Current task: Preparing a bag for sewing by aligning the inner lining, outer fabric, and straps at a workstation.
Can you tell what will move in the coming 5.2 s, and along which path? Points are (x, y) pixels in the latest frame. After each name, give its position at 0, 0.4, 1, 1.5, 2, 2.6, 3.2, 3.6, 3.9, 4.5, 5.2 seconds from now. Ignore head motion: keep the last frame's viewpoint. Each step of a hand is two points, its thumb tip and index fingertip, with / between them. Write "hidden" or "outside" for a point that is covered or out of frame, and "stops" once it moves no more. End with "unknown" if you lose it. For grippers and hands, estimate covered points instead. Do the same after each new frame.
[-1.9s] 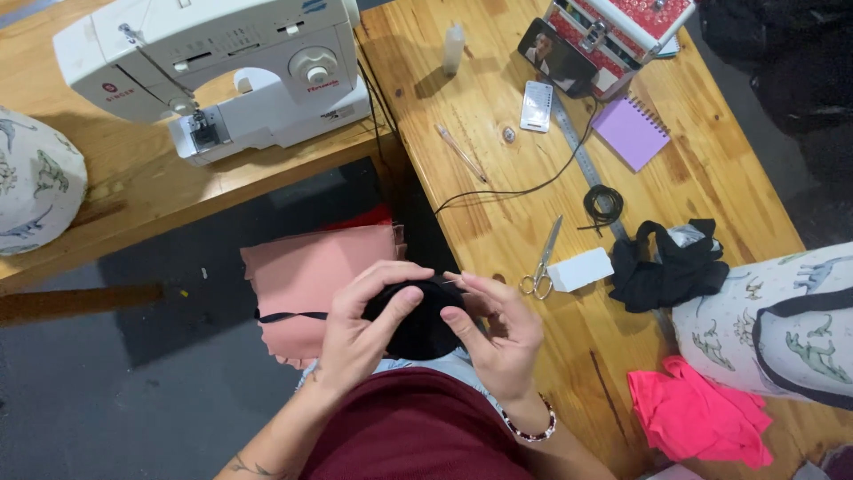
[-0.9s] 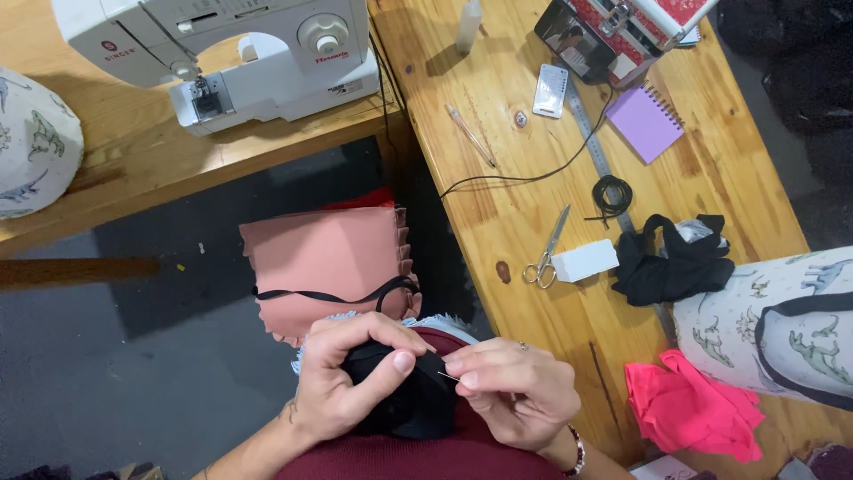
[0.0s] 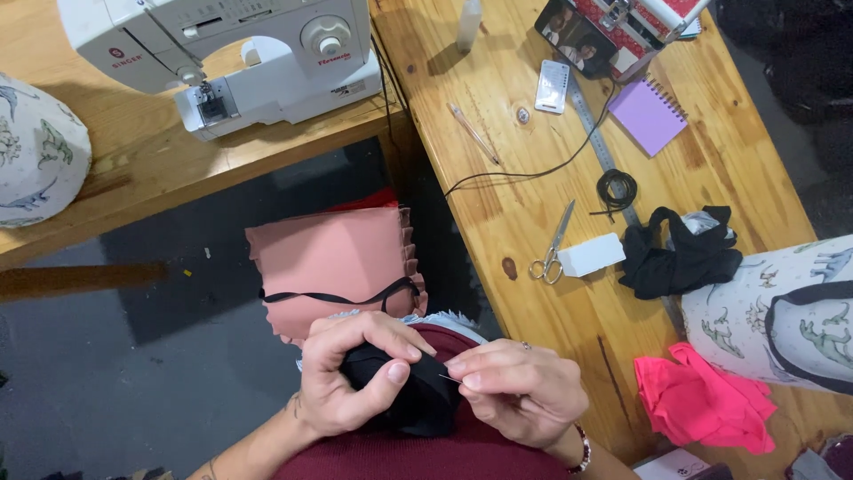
black webbing roll: (405, 389) (404, 393) (416, 419) (421, 429) (428, 425) (433, 406) (433, 406) (432, 410) (433, 414) (432, 420) (433, 426)
small metal pin: (450, 379) (448, 382) (454, 400) (463, 413) (463, 415) (463, 388) (461, 387) (462, 392) (464, 397) hidden hidden
left hand: (406, 361)/(415, 357) (419, 421)/(415, 360) (414, 436)/(426, 387) (426, 442)/(441, 393) (430, 445)/(443, 399) (436, 433)/(449, 391) (435, 432)/(450, 391) (437, 437)/(451, 397) (439, 437)/(454, 401) (437, 445)/(451, 409) (446, 453)/(464, 428)
right hand: (464, 385)/(468, 380) (461, 394)/(463, 386) (467, 410)/(483, 413) (493, 426)/(476, 419) (492, 423)/(474, 417) (485, 411)/(470, 405) (480, 413)/(468, 404) (475, 409)/(467, 407) (475, 415)/(472, 409) (475, 423)/(474, 418) (465, 434)/(482, 426)

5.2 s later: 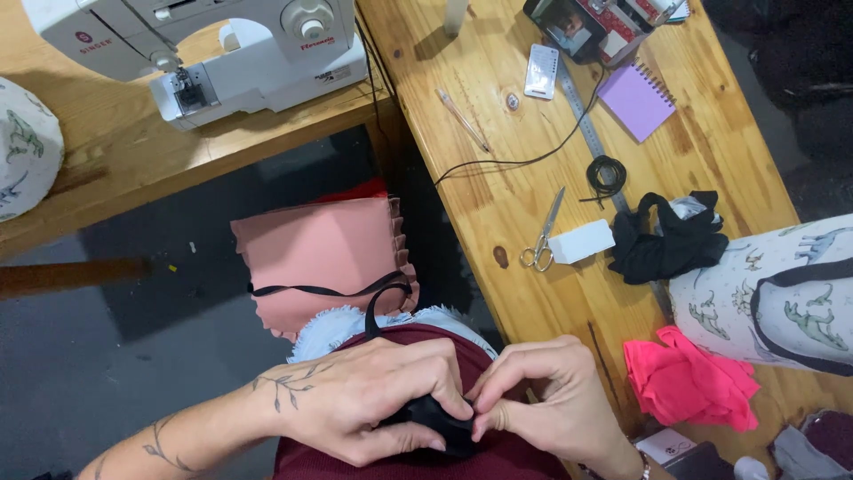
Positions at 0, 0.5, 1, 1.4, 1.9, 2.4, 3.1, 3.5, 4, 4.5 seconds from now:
black webbing roll: (429, 419) (424, 417) (420, 401) (436, 266) (593, 138) (440, 113) (465, 96) stops
loose length of black webbing: (336, 293) (336, 293) (336, 293) (268, 295) (328, 216) (51, 264) (325, 215) (303, 216) (267, 246) (192, 222)
left hand: (443, 444)/(461, 419) (436, 438)/(453, 402) (429, 424)/(443, 376) (413, 242)/(417, 213) (214, 259)/(189, 295) outside (305, 231)/(307, 249) (251, 230)/(257, 252) (232, 258)/(230, 283) (73, 255)/(86, 266)
right hand: (461, 425)/(479, 415) (463, 415)/(471, 402) (464, 388)/(471, 379) (457, 288)/(477, 222) (602, 156)/(627, 133) (452, 123)/(462, 102) (359, 163)/(353, 121) (427, 135)/(425, 136) (233, 255)/(199, 217) (246, 197)/(247, 190)

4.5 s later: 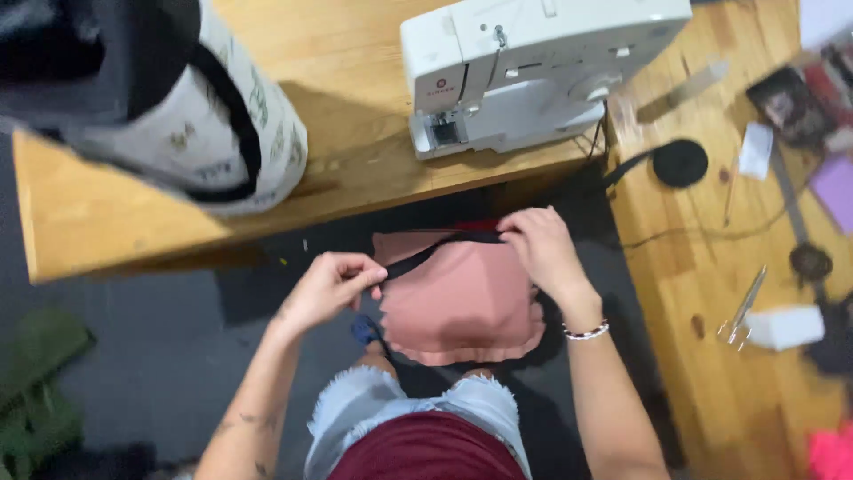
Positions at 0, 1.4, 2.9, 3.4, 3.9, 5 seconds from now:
loose length of black webbing: (433, 248) (430, 251) hidden hidden (546, 226) hidden
stool with pink ruffled cushion: (457, 296) (462, 278) (522, 261) hidden hidden hidden
left hand: (383, 273)/(385, 284) (340, 276)/(351, 279) unknown
right hand: (502, 236)/(502, 229) (461, 240)/(461, 229) (476, 228)/(473, 220) (562, 235)/(559, 239) (541, 234)/(542, 239) unknown

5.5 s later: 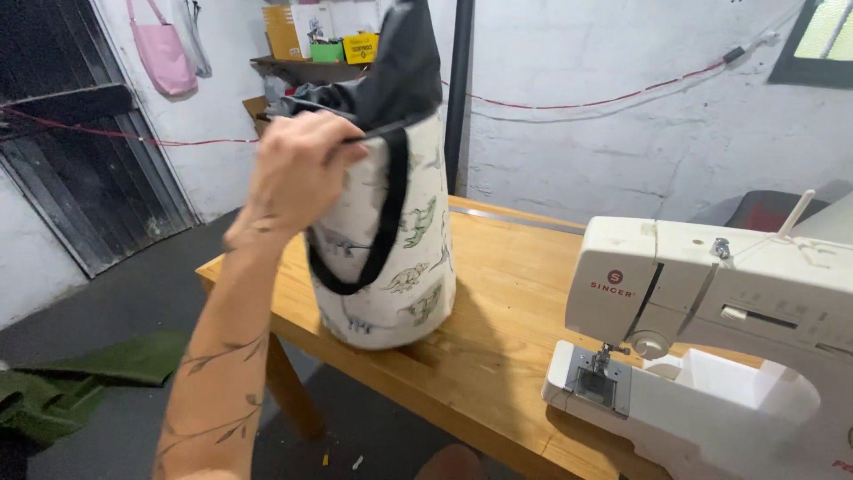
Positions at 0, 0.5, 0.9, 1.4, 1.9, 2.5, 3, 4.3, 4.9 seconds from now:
loose length of black webbing: hidden outside (619, 476) (621, 463) (460, 457) outside outside outside outside
dinosaur-print bag with black lining: (376, 207) (283, 406) (322, 451) outside outside outside (497, 467) (506, 446) (508, 443)
left hand: (362, 143)/(357, 139) outside (137, 467)/(172, 445) (365, 418)/(370, 424) outside outside outside outside outside

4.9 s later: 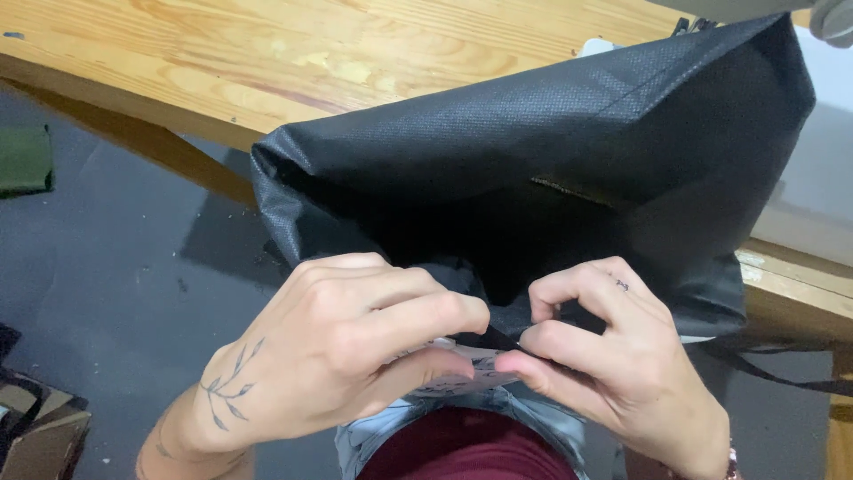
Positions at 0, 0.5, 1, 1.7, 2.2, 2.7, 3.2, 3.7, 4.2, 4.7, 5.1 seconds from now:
loose length of black webbing: (496, 339) (490, 339) (505, 335) (493, 352) (492, 372) (486, 386) (497, 279) (490, 294) (499, 294) (492, 306) (504, 295)
left hand: (476, 363)/(476, 324) (472, 347)/(452, 330) (483, 354)/(487, 326) (477, 358)/(466, 349) (463, 380)/(470, 371) (465, 386)/(463, 388) (479, 275)/(466, 273) (463, 300)/(471, 293) (479, 293)/(474, 290) (471, 310)/(459, 300) (498, 300)/(485, 288)
right hand: (503, 367)/(530, 348) (507, 370)/(531, 355) (511, 367)/(527, 351) (515, 375)/(510, 339) (499, 388)/(508, 373) (519, 438)/(506, 382) (515, 296)/(518, 284) (517, 306)/(520, 300) (521, 309)/(521, 295) (507, 321)/(513, 304) (510, 309)/(518, 292)

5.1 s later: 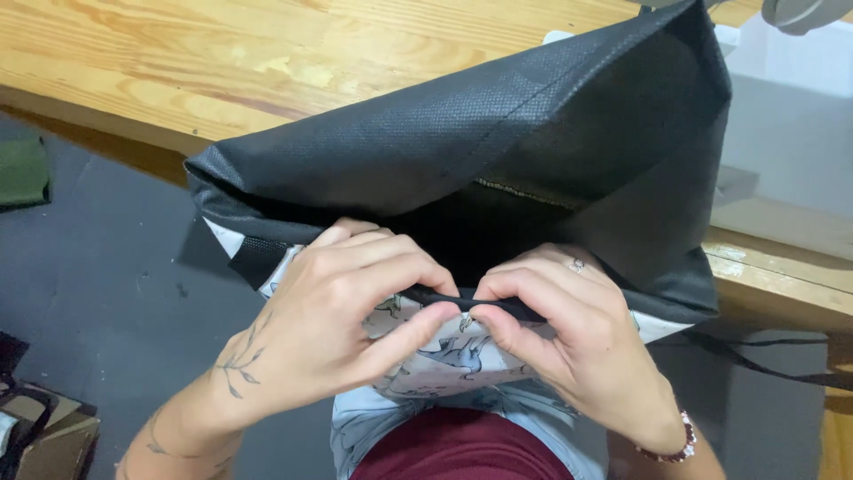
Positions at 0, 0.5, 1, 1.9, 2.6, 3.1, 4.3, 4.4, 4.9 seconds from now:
loose length of black webbing: (467, 304) (473, 309) (463, 300) (453, 326) (448, 326) (447, 324) (448, 335) (449, 338) (455, 329)
left hand: (456, 311)/(445, 298) (455, 314)/(445, 300) (450, 319)/(441, 280) (436, 313)/(432, 296) (429, 311)/(440, 304) (430, 315)/(439, 301) (454, 346)/(449, 304) (457, 353)/(451, 306) (455, 346)/(450, 303)
right hand: (475, 317)/(485, 299) (485, 327)/(487, 301) (484, 314)/(482, 292) (483, 332)/(477, 321) (473, 333)/(478, 319) (471, 326)/(474, 310) (469, 325)/(481, 315) (469, 322)/(484, 319) (463, 315)/(468, 290)

